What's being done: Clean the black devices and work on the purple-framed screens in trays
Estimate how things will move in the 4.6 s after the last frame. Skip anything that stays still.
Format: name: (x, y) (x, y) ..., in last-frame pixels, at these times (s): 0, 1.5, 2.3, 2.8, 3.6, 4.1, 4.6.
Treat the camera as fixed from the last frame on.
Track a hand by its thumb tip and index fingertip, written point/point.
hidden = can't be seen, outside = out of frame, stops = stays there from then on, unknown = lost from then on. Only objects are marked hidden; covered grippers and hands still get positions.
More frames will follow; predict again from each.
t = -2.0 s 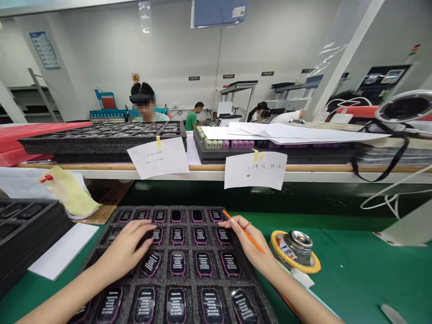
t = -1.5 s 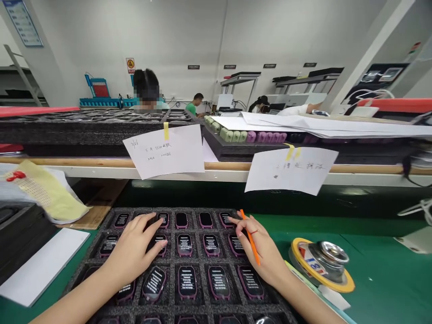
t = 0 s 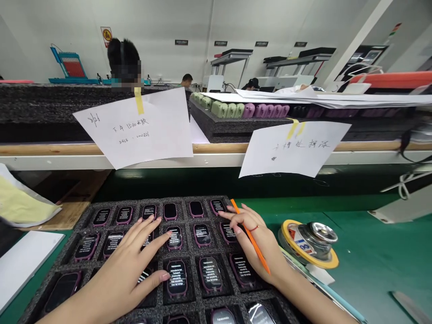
orange plastic stick: (250, 236) (262, 265) outside outside outside outside outside
left hand: (161, 268)/(171, 234) (159, 265)/(168, 240) outside/(182, 285) outside/(179, 286) outside outside outside
right hand: (235, 225)/(232, 232) (245, 251)/(251, 262) (240, 308)/(236, 322) (232, 313)/(220, 322) outside outside outside

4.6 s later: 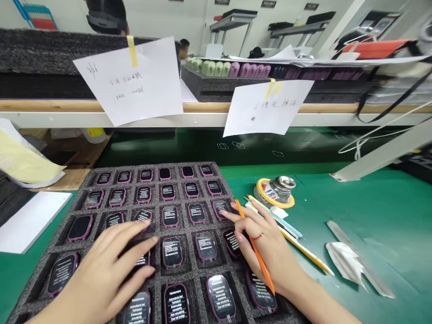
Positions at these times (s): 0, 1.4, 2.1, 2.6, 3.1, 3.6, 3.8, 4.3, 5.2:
orange plastic stick: (255, 246) (153, 215) (156, 197) (140, 193) (130, 189) (131, 191) (124, 202) (106, 215) (133, 259)
left hand: (144, 263)/(156, 242) (117, 223)/(110, 200) (117, 207)/(111, 188) (118, 224)/(117, 201) (106, 204)/(97, 185) (106, 201)/(97, 182) (95, 211)/(88, 191) (56, 248)/(69, 233) (35, 320)/(61, 282)
right hand: (237, 233)/(236, 241) (148, 219)/(145, 218) (150, 201)/(147, 200) (138, 198)/(132, 196) (124, 191)/(122, 192) (126, 193)/(123, 194) (121, 204)/(115, 205) (105, 219)/(94, 220) (125, 252)/(120, 261)

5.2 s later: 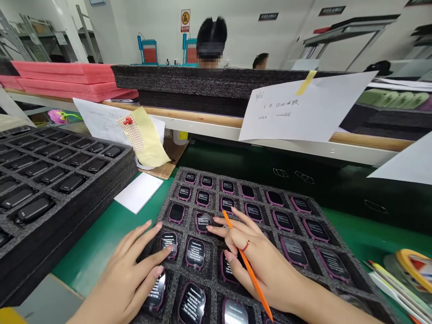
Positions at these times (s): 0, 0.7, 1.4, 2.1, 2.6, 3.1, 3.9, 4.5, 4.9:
orange plastic stick: (247, 265) (230, 296) outside outside outside outside outside outside hidden
left hand: (153, 266)/(171, 247) (152, 269)/(167, 249) outside/(190, 311) outside (136, 318)/(152, 299) outside outside outside outside
right hand: (231, 252)/(235, 260) (220, 291)/(220, 303) (269, 314)/outside outside outside outside outside outside outside

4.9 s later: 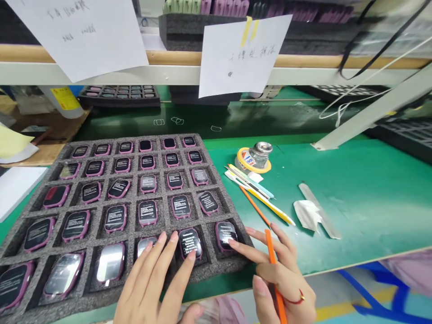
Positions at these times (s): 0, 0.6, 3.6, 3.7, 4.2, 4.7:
orange plastic stick: (276, 276) (275, 272) (208, 140) (207, 133) (213, 128) (211, 126)
left hand: (189, 291)/(193, 254) (193, 289)/(193, 250) (180, 204)/(183, 212) (181, 181)/(187, 185) (190, 147)/(189, 140) (188, 147)/(189, 141)
right hand: (254, 268)/(258, 289) (255, 266)/(259, 285) (194, 122)/(190, 130) (195, 116)/(189, 125) (199, 117)/(195, 120) (196, 116)/(193, 126)

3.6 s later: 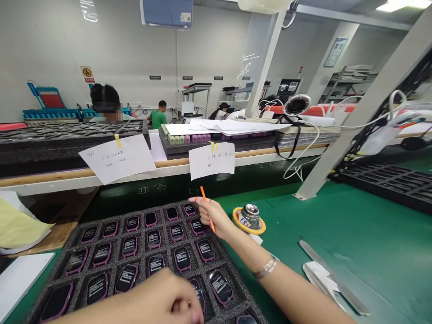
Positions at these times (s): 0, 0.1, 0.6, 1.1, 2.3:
orange plastic stick: (208, 210) (206, 202) (210, 195) (208, 194) (200, 191)
left hand: (193, 288)/(197, 299) (191, 256)/(197, 260) (193, 215)/(192, 207) (192, 214)/(192, 208) (190, 215)/(187, 199)
right hand: (195, 196)/(192, 201) (194, 189)/(190, 195) (198, 187)/(194, 188) (195, 187)/(193, 194) (190, 189)/(191, 199)

